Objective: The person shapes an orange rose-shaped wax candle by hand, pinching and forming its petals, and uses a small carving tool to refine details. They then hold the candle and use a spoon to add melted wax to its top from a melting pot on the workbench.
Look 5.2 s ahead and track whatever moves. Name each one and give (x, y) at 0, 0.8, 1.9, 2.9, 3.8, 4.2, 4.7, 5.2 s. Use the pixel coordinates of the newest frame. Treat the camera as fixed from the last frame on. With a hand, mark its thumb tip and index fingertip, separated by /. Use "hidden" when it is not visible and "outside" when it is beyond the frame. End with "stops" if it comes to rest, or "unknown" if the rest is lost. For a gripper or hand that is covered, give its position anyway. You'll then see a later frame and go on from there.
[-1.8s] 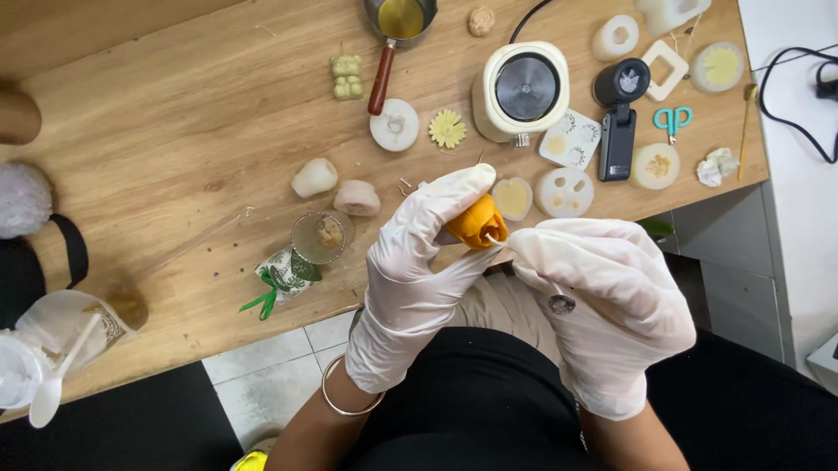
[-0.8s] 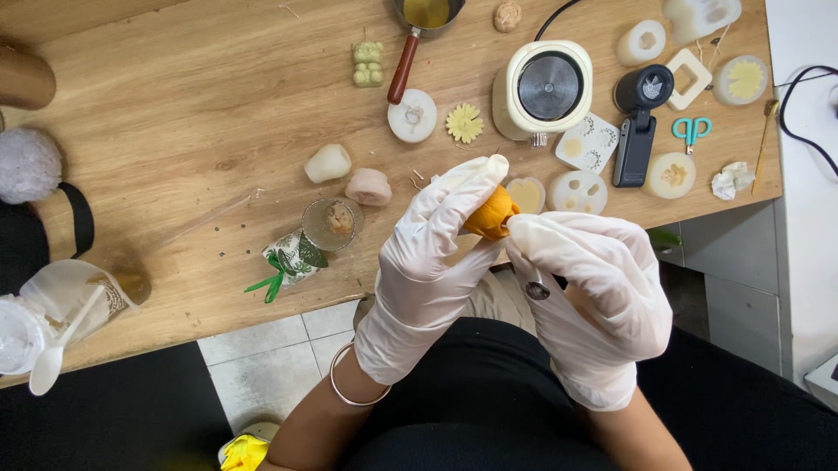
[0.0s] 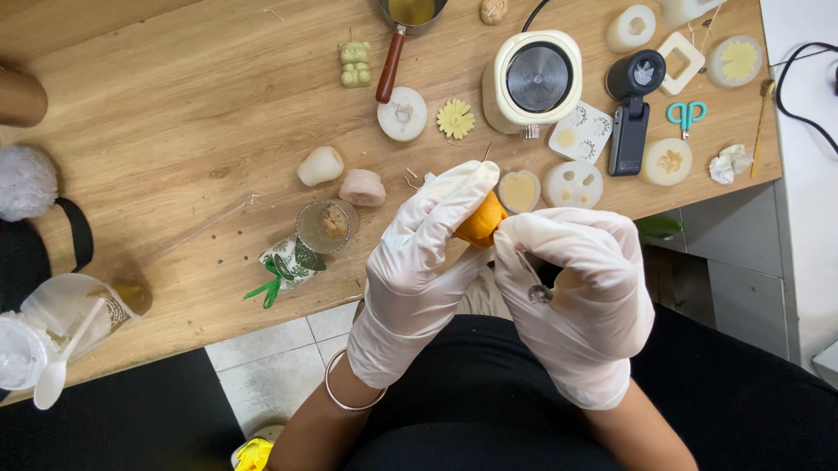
orange rose-shaped candle: (482, 220) (486, 219) (481, 212) (482, 215) (478, 211) (472, 209) (481, 205) (481, 196)
wick with round metal tab: (536, 284) (531, 291) (527, 268) (528, 266) (508, 249) (477, 236) (526, 204) (525, 199)
left hand: (491, 237)/(485, 179) (496, 236)/(490, 181) (497, 235)/(481, 172) (497, 236)/(484, 176) (496, 233)/(477, 168) (493, 238)/(476, 169) (463, 221)/(470, 177) (471, 222)/(477, 193)
right hand: (504, 238)/(516, 231) (493, 238)/(517, 221) (502, 235)/(535, 221) (488, 240)/(518, 237) (499, 249)/(563, 206) (491, 241)/(557, 189) (513, 196)/(566, 137) (510, 185)/(559, 133)

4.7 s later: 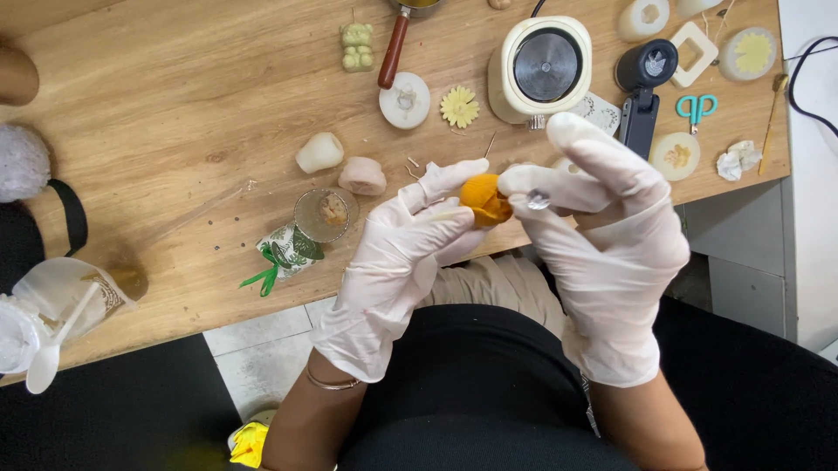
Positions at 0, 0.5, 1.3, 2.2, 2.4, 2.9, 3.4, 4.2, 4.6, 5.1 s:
orange rose-shaped candle: (484, 199) (484, 189) (478, 190) (316, 169) (314, 176) (331, 185) (431, 162) (389, 149) (367, 145) (382, 152)
wick with round metal tab: (532, 199) (534, 193) (514, 192) (327, 191) (331, 196) (350, 205) (476, 183) (452, 192) (413, 168) (430, 186)
small teal scissors: (695, 110) (695, 110) (695, 110) (695, 110) (695, 110) (695, 110) (664, 138) (688, 187) (707, 170) (557, 236)
left hand: (465, 215)/(473, 169) (473, 216)/(480, 186) (450, 201)/(465, 184) (292, 176)/(321, 155) (294, 184)/(316, 161) (314, 192)/(329, 174) (418, 177)/(415, 166) (388, 166)/(377, 137) (345, 177)/(375, 151) (358, 178)/(381, 151)
right hand: (518, 191)/(576, 130) (516, 179)/(569, 125) (503, 187)/(545, 142) (477, 219)/(480, 209) (467, 222)/(466, 207) (734, 127)/(733, 128) (655, 153)/(654, 139) (675, 187)/(688, 194) (695, 171)/(706, 180) (584, 195)/(602, 187)

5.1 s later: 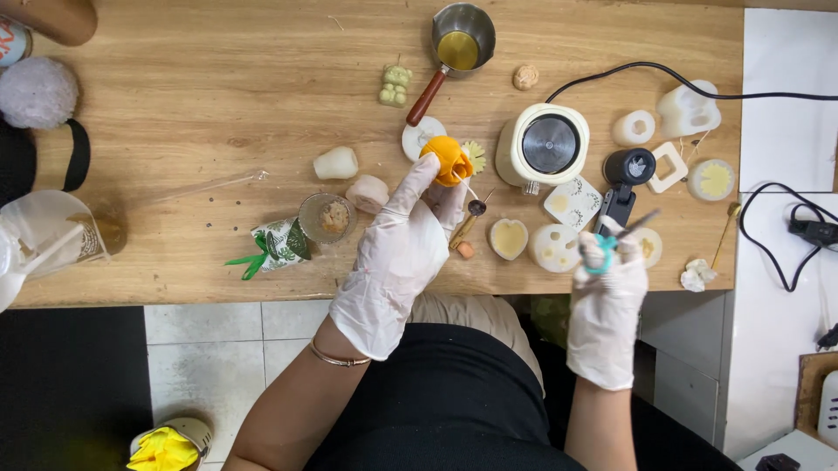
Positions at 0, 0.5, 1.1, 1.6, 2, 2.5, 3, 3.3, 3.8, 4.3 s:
orange rose-shaped candle: (446, 161) (459, 171) (469, 182) (469, 182) (468, 179) (467, 177) (453, 176) (420, 203) (405, 193) (368, 231)
wick with round metal tab: (474, 201) (487, 214) (499, 224) (497, 227) (494, 226) (496, 215) (493, 201) (451, 198) (442, 78) (442, 78)
small teal scissors: (613, 243) (495, 236) (487, 227) (487, 226) (486, 224) (486, 222) (475, 218) (439, 227) (457, 214) (435, 192)
left hand: (420, 178)/(444, 160) (435, 185)/(442, 170) (446, 190)/(458, 176) (446, 191)/(454, 178) (447, 189)/(457, 177) (446, 186)/(454, 176) (436, 186)/(448, 177) (410, 200)/(416, 194) (394, 197)/(403, 192) (350, 229)/(372, 222)
right hand: (605, 235)/(618, 232) (476, 249)/(533, 210) (484, 236)/(521, 202) (480, 234)/(517, 200) (478, 238)/(517, 196) (480, 235)/(514, 197) (475, 234)/(498, 198) (437, 244)/(451, 216) (447, 233)/(467, 224) (444, 200)/(447, 202)

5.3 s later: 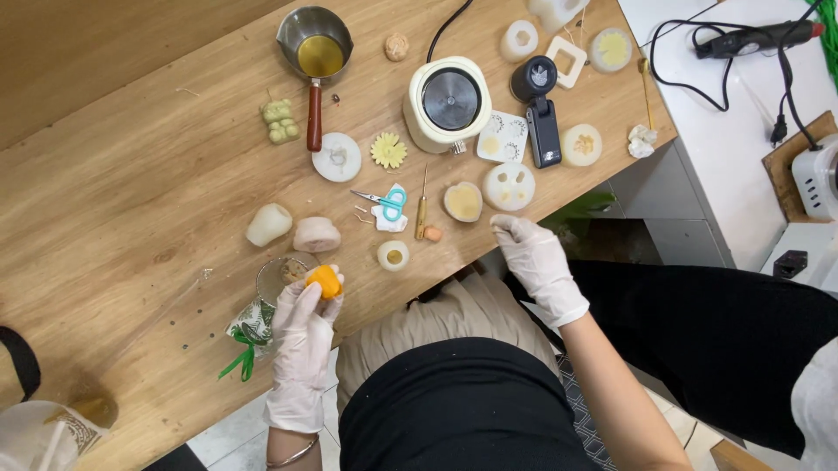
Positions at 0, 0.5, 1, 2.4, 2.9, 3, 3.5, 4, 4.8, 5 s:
orange rose-shaped candle: (323, 281) (337, 287) (294, 296) (509, 246) (438, 293) (416, 301) (358, 303) (359, 292) (390, 268) (392, 269)
long gold spoon: (646, 94) (646, 94) (646, 94) (730, 55) (484, 109) (432, 93) (360, 70) (367, 73) (436, 283) (438, 307)
left hand: (313, 288)/(313, 277) (355, 300)/(325, 274) (300, 302)/(283, 283) (523, 254)/(501, 236) (457, 297)/(427, 285) (438, 305)/(399, 290) (383, 306)/(334, 294) (386, 297)/(325, 281) (421, 270)/(347, 257) (423, 272)/(347, 255)
right hand: (496, 231)/(495, 225) (389, 211)/(393, 198) (544, 160)/(539, 162) (670, 100)/(657, 91) (474, 50)/(449, 76) (423, 40)/(414, 61) (363, 39)/(361, 53) (389, 29)/(381, 41) (457, 166)/(450, 184) (461, 175)/(452, 197)

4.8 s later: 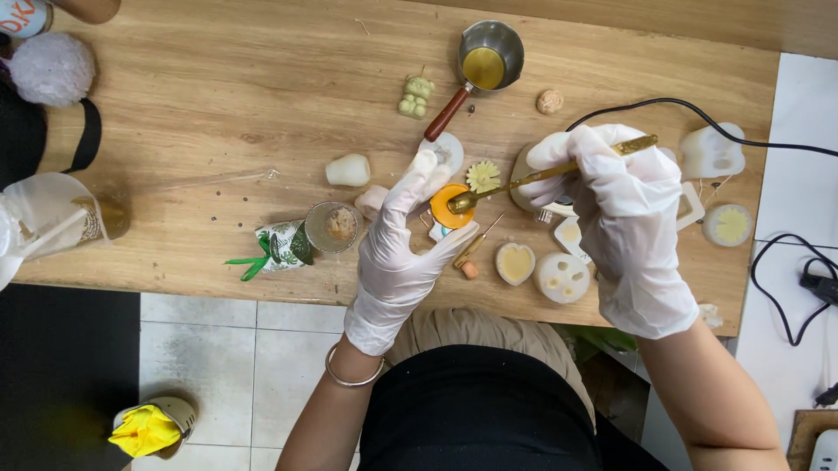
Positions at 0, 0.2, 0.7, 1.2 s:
right hand: (582, 138)/(561, 156) (586, 142)/(560, 163) (595, 150)/(565, 171) (595, 151)/(567, 167)

